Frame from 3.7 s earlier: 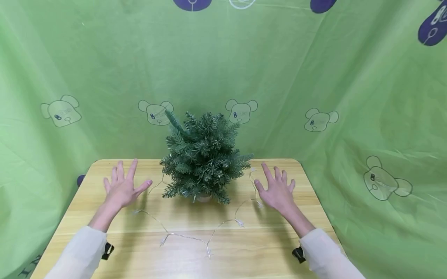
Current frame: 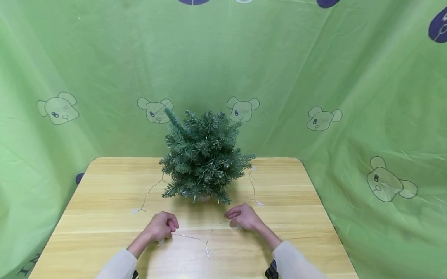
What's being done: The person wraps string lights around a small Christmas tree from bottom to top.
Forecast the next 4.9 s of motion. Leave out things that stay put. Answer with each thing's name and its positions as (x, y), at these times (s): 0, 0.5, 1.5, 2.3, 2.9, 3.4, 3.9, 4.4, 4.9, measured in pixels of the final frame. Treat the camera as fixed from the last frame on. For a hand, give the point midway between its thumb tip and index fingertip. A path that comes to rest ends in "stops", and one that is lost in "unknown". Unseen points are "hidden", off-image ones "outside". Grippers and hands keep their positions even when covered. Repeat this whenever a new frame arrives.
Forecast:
star string lights: (204, 240) (204, 240) (205, 236) (207, 233) (207, 235) (210, 224) (210, 219) (209, 215) (206, 211)
left hand: (183, 231) (182, 231) (182, 228) (186, 225) (187, 223) (187, 222) (190, 222) (179, 220) (159, 218)
right hand: (239, 219) (241, 222) (243, 219) (240, 218) (237, 223) (242, 218) (251, 211) (258, 206) (271, 205)

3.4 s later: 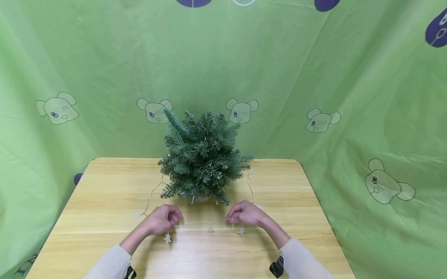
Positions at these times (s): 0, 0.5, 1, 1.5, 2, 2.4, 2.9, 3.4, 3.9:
star string lights: (208, 225) (208, 220) (207, 216) (205, 212) (206, 215) (201, 208) (203, 212) (209, 211) (212, 203)
left hand: (185, 223) (188, 223) (177, 221) (157, 219) (149, 222) (142, 212) (140, 210) (148, 204) (163, 183)
right hand: (240, 219) (249, 213) (256, 207) (270, 206) (279, 207) (283, 205) (287, 207) (294, 201) (296, 197)

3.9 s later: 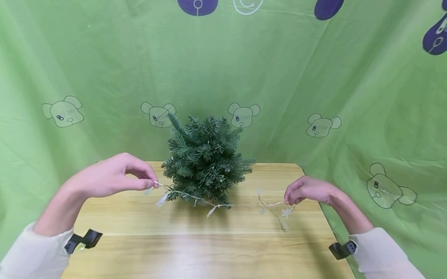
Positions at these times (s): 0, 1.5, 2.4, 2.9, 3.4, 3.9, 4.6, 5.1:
star string lights: (215, 206) (224, 208) (232, 215) (230, 211) (231, 211) (226, 210) (227, 211) (269, 205)
left hand: (167, 186) (220, 172) (239, 185) (239, 182) (240, 180) (230, 180) (229, 191) (229, 190)

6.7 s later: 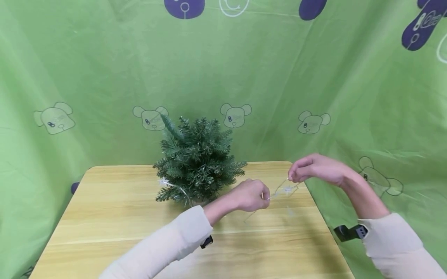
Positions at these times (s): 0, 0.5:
star string lights: (262, 203) (257, 213)
left hand: (278, 205) (287, 203)

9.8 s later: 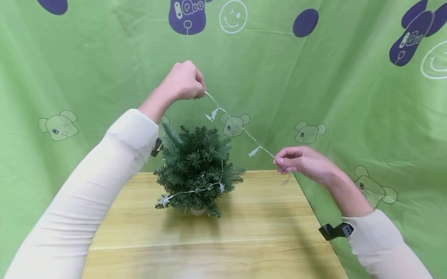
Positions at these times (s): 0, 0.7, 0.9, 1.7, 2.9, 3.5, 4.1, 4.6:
star string lights: (227, 136) (222, 145) (221, 144) (220, 145) (221, 145) (222, 146) (220, 145) (218, 147)
left hand: (213, 95) (191, 94) (186, 95) (173, 116) (182, 132) (225, 133) (219, 127) (183, 134)
right hand: (287, 164) (282, 162) (280, 159) (276, 155) (277, 155) (276, 155) (275, 153) (270, 157)

